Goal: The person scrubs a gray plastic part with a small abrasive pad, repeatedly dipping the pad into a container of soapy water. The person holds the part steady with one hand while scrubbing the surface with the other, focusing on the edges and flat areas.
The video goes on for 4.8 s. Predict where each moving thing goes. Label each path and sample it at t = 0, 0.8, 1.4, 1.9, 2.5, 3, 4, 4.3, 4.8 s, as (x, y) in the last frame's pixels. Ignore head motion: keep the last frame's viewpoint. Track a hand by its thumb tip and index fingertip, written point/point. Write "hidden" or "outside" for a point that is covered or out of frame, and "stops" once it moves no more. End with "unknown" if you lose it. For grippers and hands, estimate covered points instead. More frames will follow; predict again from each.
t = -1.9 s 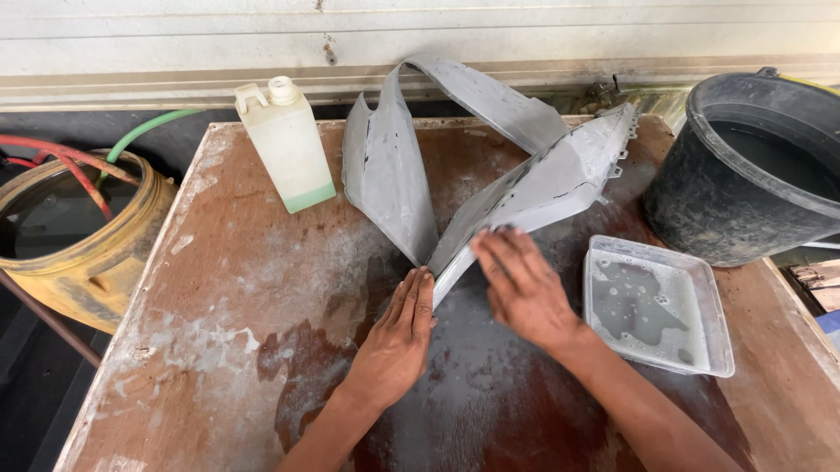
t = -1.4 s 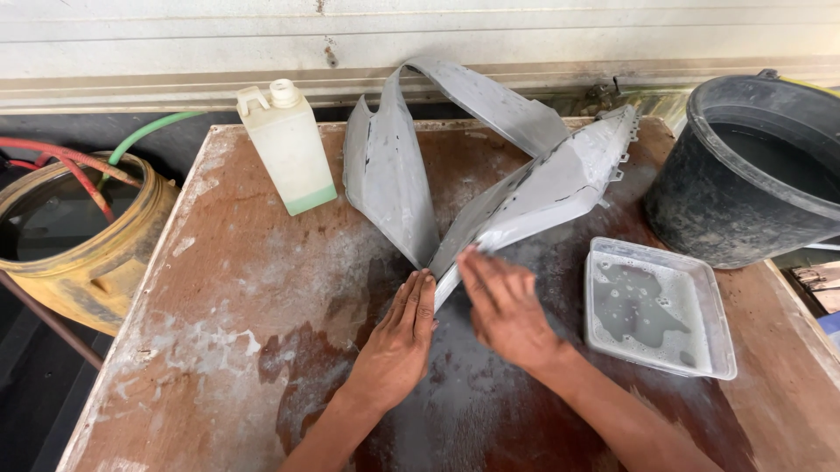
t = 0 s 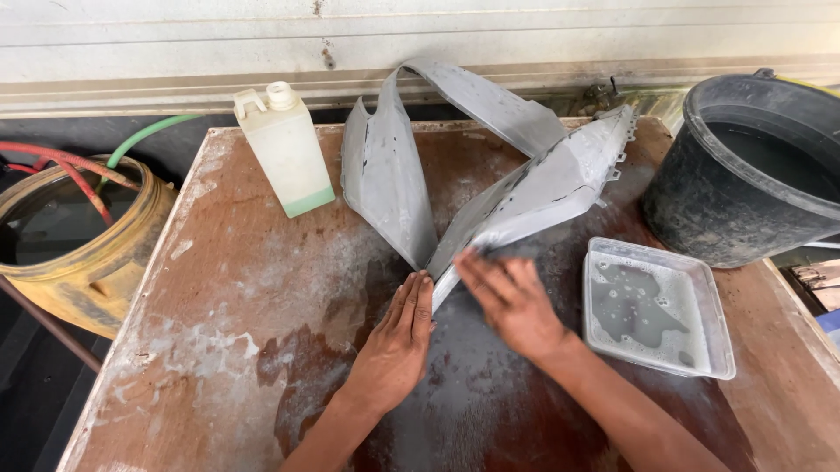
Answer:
small abrasive pad: (470, 252) (454, 274) (475, 245) (456, 268) (466, 254) (467, 259) (463, 249) (494, 222) (456, 259)
right hand: (482, 285)/(456, 259) (472, 298)/(446, 282) (482, 279)/(459, 255) (467, 295)/(447, 278) (478, 286)/(452, 263) (481, 293)/(457, 266) (475, 282)/(444, 260) (506, 256)/(484, 225) (471, 290)/(445, 265)

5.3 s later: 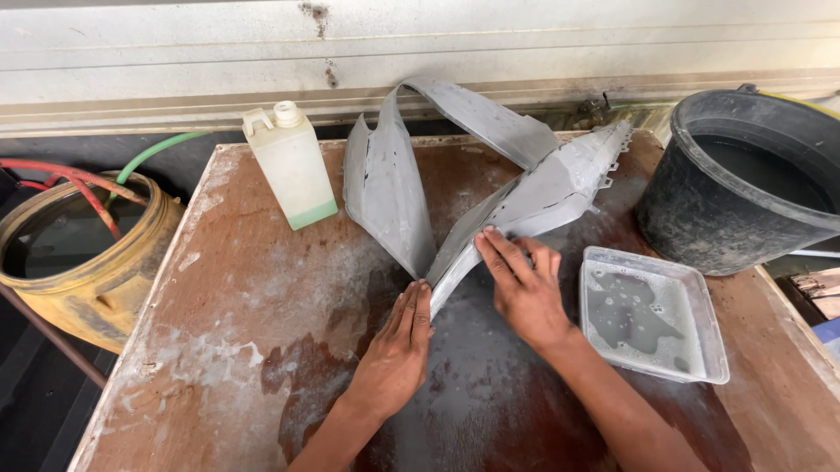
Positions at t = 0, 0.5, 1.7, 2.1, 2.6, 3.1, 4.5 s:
small abrasive pad: (488, 232) (466, 262) (448, 285) (447, 282) (610, 271) (585, 256) (457, 255)
right hand: (501, 268)/(480, 236) (477, 290)/(450, 270) (469, 308)/(442, 293) (468, 304)/(441, 290) (614, 281)/(607, 261) (595, 274)/(589, 252) (470, 304)/(446, 268)

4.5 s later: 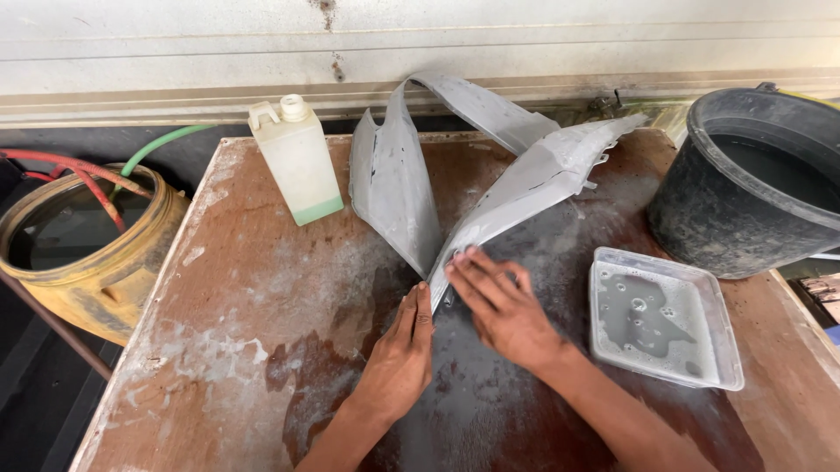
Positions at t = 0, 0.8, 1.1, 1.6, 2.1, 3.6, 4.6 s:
small abrasive pad: (461, 254) (487, 241) (499, 223) (481, 253) (459, 272) (450, 279) (496, 231)
right hand: (474, 304)/(450, 268) (495, 294)/(472, 251) (509, 266)/(491, 229) (489, 301)/(465, 265) (479, 306)/(446, 283) (468, 321)/(442, 289) (503, 275)/(481, 235)

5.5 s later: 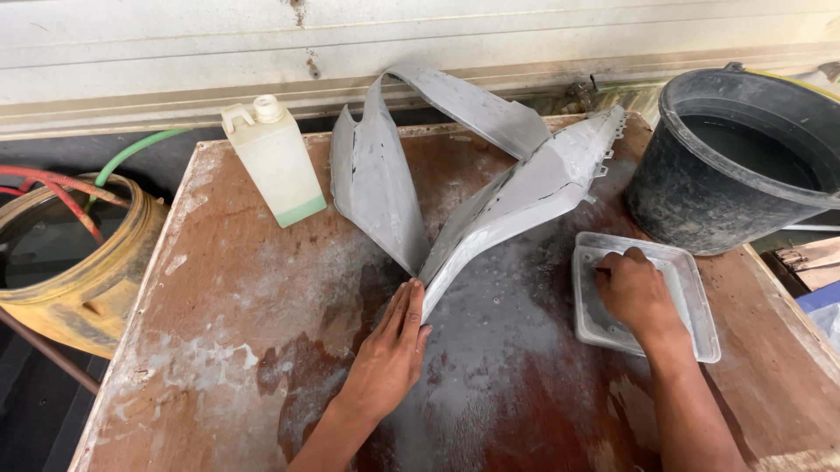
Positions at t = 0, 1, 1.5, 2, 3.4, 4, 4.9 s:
small abrasive pad: (601, 269) (455, 251) (467, 241) (484, 219) (475, 230) (448, 261) (473, 230)
left hand: (430, 331)/(417, 284) (419, 332)/(413, 285) (419, 331)/(416, 284) (414, 338)/(419, 286) stops
right hand: (604, 278)/(602, 268) (458, 289)/(447, 254) (451, 299)/(454, 246) (477, 270)/(475, 224) (489, 274)/(462, 236) (463, 309)/(441, 270) (488, 264)/(461, 235)

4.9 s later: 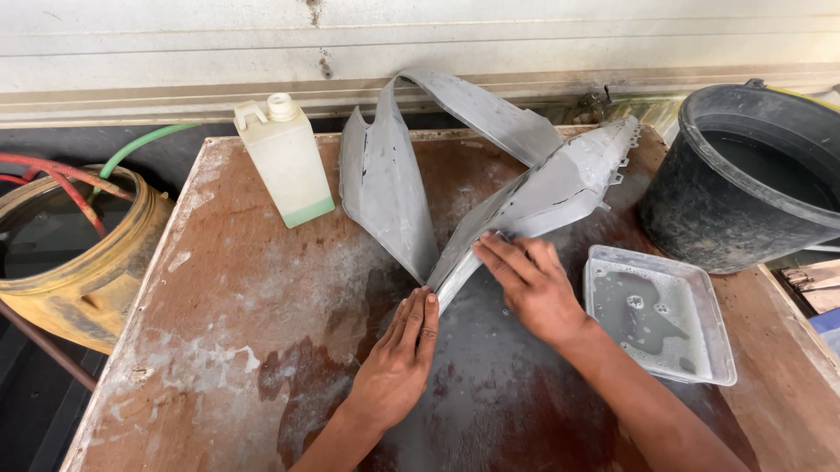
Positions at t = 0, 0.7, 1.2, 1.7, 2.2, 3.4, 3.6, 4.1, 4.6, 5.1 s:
small abrasive pad: (491, 237) (495, 234) (464, 265) (474, 256) (501, 228) (482, 246) (479, 253) (497, 237) (481, 247) (461, 267)
right hand: (504, 273)/(478, 242) (514, 263)/(488, 234) (473, 312)/(456, 276) (491, 291)/(464, 262) (511, 278)/(494, 233) (506, 289)/(475, 255) (502, 285)/(467, 264) (511, 272)/(490, 245) (501, 278)/(469, 258) (478, 297)/(451, 281)

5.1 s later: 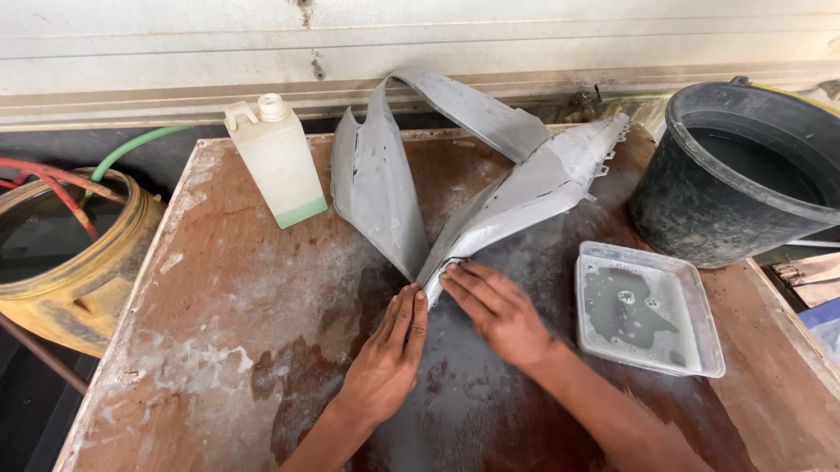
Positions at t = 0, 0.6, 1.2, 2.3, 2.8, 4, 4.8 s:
small abrasive pad: (453, 265) (487, 228) (446, 276) (518, 207) (548, 195) (453, 278) (461, 251)
right hand: (470, 294)/(443, 278) (507, 253)/(479, 233) (461, 303)/(438, 290) (525, 253)/(509, 212) (552, 235)/(540, 200) (476, 326)/(446, 292) (491, 302)/(453, 265)

